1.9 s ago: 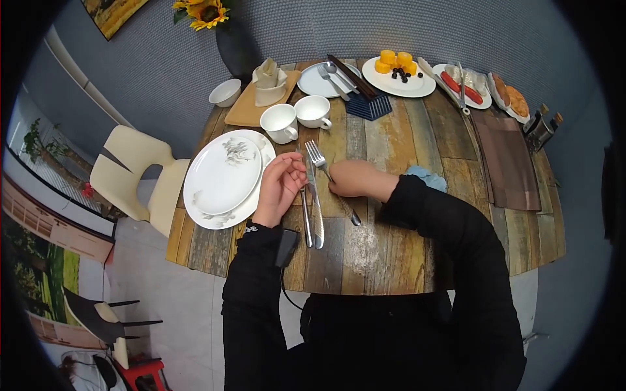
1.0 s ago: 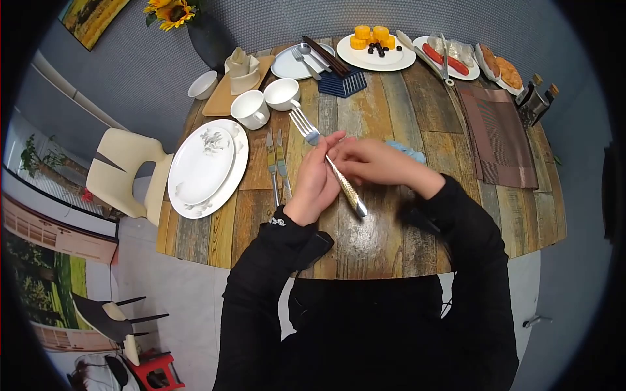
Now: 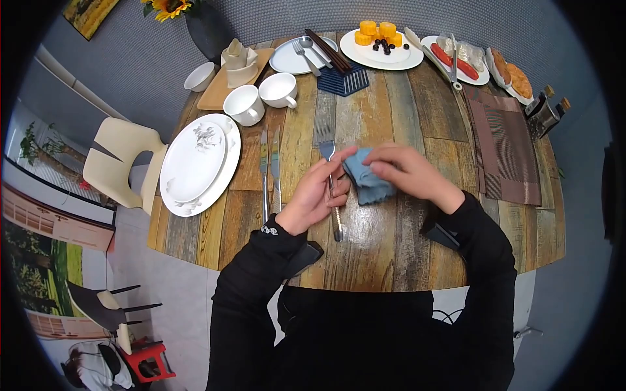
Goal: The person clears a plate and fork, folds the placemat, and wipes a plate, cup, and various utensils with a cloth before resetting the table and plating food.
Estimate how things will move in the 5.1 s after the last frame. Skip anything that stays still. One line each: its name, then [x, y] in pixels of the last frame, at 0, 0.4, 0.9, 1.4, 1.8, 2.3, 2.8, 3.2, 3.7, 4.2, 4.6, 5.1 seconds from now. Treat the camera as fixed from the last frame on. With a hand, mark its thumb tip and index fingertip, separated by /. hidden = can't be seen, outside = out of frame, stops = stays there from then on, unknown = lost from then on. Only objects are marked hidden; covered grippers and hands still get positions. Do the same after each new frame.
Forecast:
silver fork: [331, 183] [332, 183] [340, 183] [335, 183] [332, 179] [338, 182] [345, 192] [344, 197] [346, 194] [348, 192] [341, 185] [335, 185]
light blue cloth: [369, 177] [378, 192] [376, 181] [370, 160] [375, 173] [377, 181] [378, 149] [362, 153] [356, 150] [366, 129] [347, 160] [346, 218]
left hand: [338, 157]/[356, 151] [338, 158]/[360, 156] [364, 179]/[367, 174] [357, 173]/[358, 159] [351, 176]/[357, 162] [361, 177]/[358, 175] [355, 178]/[362, 171] [357, 181]/[364, 177] [355, 182]/[360, 167] [357, 186]/[364, 163] [329, 162]/[347, 146] [331, 157]/[344, 148]
right hand: [374, 175]/[371, 157] [374, 182]/[374, 154] [370, 163]/[375, 158] [378, 163]/[367, 150] [380, 173]/[377, 178] [379, 176]/[363, 164] [377, 160]/[377, 136] [372, 163]/[360, 147] [367, 161]/[359, 142] [375, 143]/[370, 124] [358, 172]/[348, 151] [363, 223]/[343, 217]

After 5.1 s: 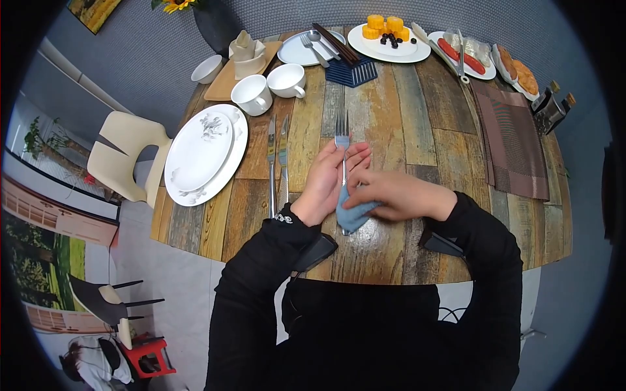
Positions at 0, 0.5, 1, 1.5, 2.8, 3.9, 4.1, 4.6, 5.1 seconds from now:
silver fork: [344, 173] [341, 172] [338, 174] [353, 176] [357, 172] [338, 165] [337, 164] [318, 160] [301, 144]
light blue cloth: [355, 208] [377, 191] [382, 161] [374, 142] [358, 182] [379, 158] stops
left hand: [340, 144]/[353, 135] [337, 142]/[349, 138] [325, 139]/[348, 143] [358, 154]/[362, 149] [346, 147]/[366, 134] [333, 151]/[335, 135] [332, 146]/[336, 134] [299, 133]/[312, 126] [296, 122]/[299, 115]
right hand: [373, 210]/[353, 204] [387, 203]/[365, 187] [389, 167]/[371, 145] [381, 149]/[373, 126] [372, 186]/[365, 174] [387, 168]/[378, 148] [379, 168]/[375, 146] [346, 196]/[361, 193] [323, 174]/[327, 158]

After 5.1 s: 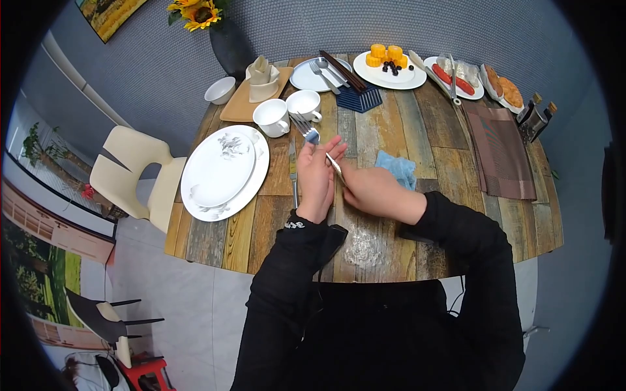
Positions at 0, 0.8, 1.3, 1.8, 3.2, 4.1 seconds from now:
silver fork: [333, 162] [339, 76] [324, 72] [319, 73] stops
table knife with textured handle: [307, 180] [307, 180] [307, 180] [307, 180] [311, 185] [340, 185]
left hand: [322, 144]/[324, 138] [293, 150]/[301, 143] [285, 150]/[294, 146] [288, 152]/[296, 148] [285, 157]/[292, 154] [306, 161]/[312, 159]
right hand: [348, 188]/[351, 175] [344, 92]/[350, 93] [331, 83]/[331, 85] [328, 82]/[329, 85] [309, 188]/[323, 181] [336, 189]/[339, 182]

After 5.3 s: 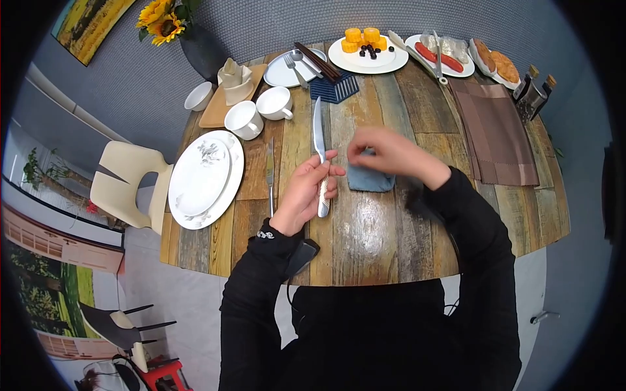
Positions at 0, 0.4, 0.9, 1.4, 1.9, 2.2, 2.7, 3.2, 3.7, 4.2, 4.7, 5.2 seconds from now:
table knife with textured handle: [321, 158] [329, 159] [340, 169] [345, 173] [339, 174] [347, 176] [337, 160] [331, 162] [328, 159] [339, 167] [344, 170] [334, 169]
light blue cloth: [371, 175] [364, 170] [354, 152] [361, 123] [343, 160] [366, 120] [338, 150] [340, 202] [359, 180] [342, 157] [357, 110] [335, 154]
left hand: [326, 161]/[336, 153] [335, 164]/[343, 155] [346, 176]/[349, 165] [348, 180]/[355, 163] [347, 178]/[351, 163] [350, 182]/[357, 163] [342, 170]/[346, 152] [318, 162]/[337, 148] [320, 156]/[332, 147] [341, 173]/[345, 161] [344, 175]/[345, 157] [332, 170]/[340, 155]
right hand: [356, 160]/[357, 154] [374, 182]/[358, 162] [365, 158]/[351, 139] [374, 130]/[362, 114] [359, 162]/[341, 151] [379, 126]/[368, 111] [356, 157]/[339, 143] [359, 202]/[340, 202] [367, 189]/[347, 174] [358, 161]/[342, 151] [367, 116]/[357, 101] [349, 160]/[333, 148]

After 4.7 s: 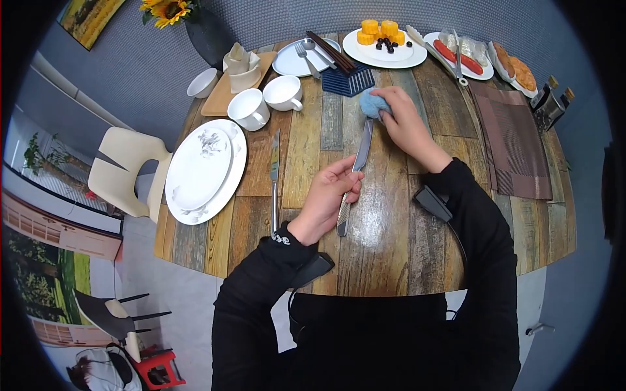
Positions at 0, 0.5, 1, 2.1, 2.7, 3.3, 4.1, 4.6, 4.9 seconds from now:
table knife with textured handle: [357, 170] [347, 169] [349, 168] [338, 161] [319, 167] [321, 157] [313, 58] [295, 60] [292, 57]
light blue cloth: [374, 105] [348, 152] [348, 207] [379, 156] stops
left hand: [357, 176]/[358, 156] [345, 169]/[353, 154] [327, 163]/[351, 154] [337, 160]/[340, 142] [330, 160]/[330, 148] [324, 154]/[326, 140] [327, 161]/[326, 143] stops
right hand: [386, 113]/[376, 95] [365, 160]/[347, 146] [368, 203]/[347, 204] [391, 168]/[378, 150] [351, 223]/[367, 210] [338, 200]/[341, 192] [317, 73]/[328, 73] [305, 68]/[307, 68] [303, 69]/[306, 69]

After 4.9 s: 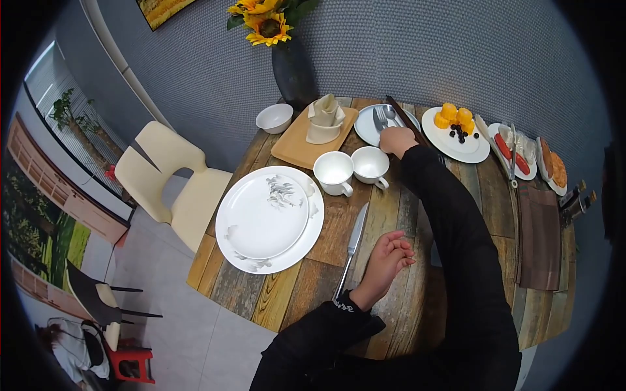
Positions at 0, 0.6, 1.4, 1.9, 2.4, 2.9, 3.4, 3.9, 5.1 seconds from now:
table knife with textured handle: [380, 127] [378, 128] [386, 139] stops
table knife with smooth handle: [351, 252] [351, 252] [353, 254] [355, 256] [373, 254] [440, 263] [436, 264] [441, 265] [431, 254]
light blue cloth: [435, 256] [435, 256] [435, 256] [441, 249] [450, 245] [459, 227] [442, 246] [460, 211] [426, 314]
left hand: [403, 250]/[403, 232] [404, 250]/[404, 233] [388, 248]/[387, 240] [357, 268]/[343, 262] [378, 255]/[366, 252] [443, 262]/[448, 264] [439, 264]/[440, 262] [444, 270]/[452, 259] [437, 259]/[440, 243]
right hand: [388, 144]/[389, 143] [388, 141]/[388, 140] [450, 230]/[451, 227] [447, 264]/[448, 243] [452, 262]/[450, 244] [465, 239]/[471, 219] [452, 258]/[451, 245] [467, 218]/[471, 204] [445, 315]/[429, 314]

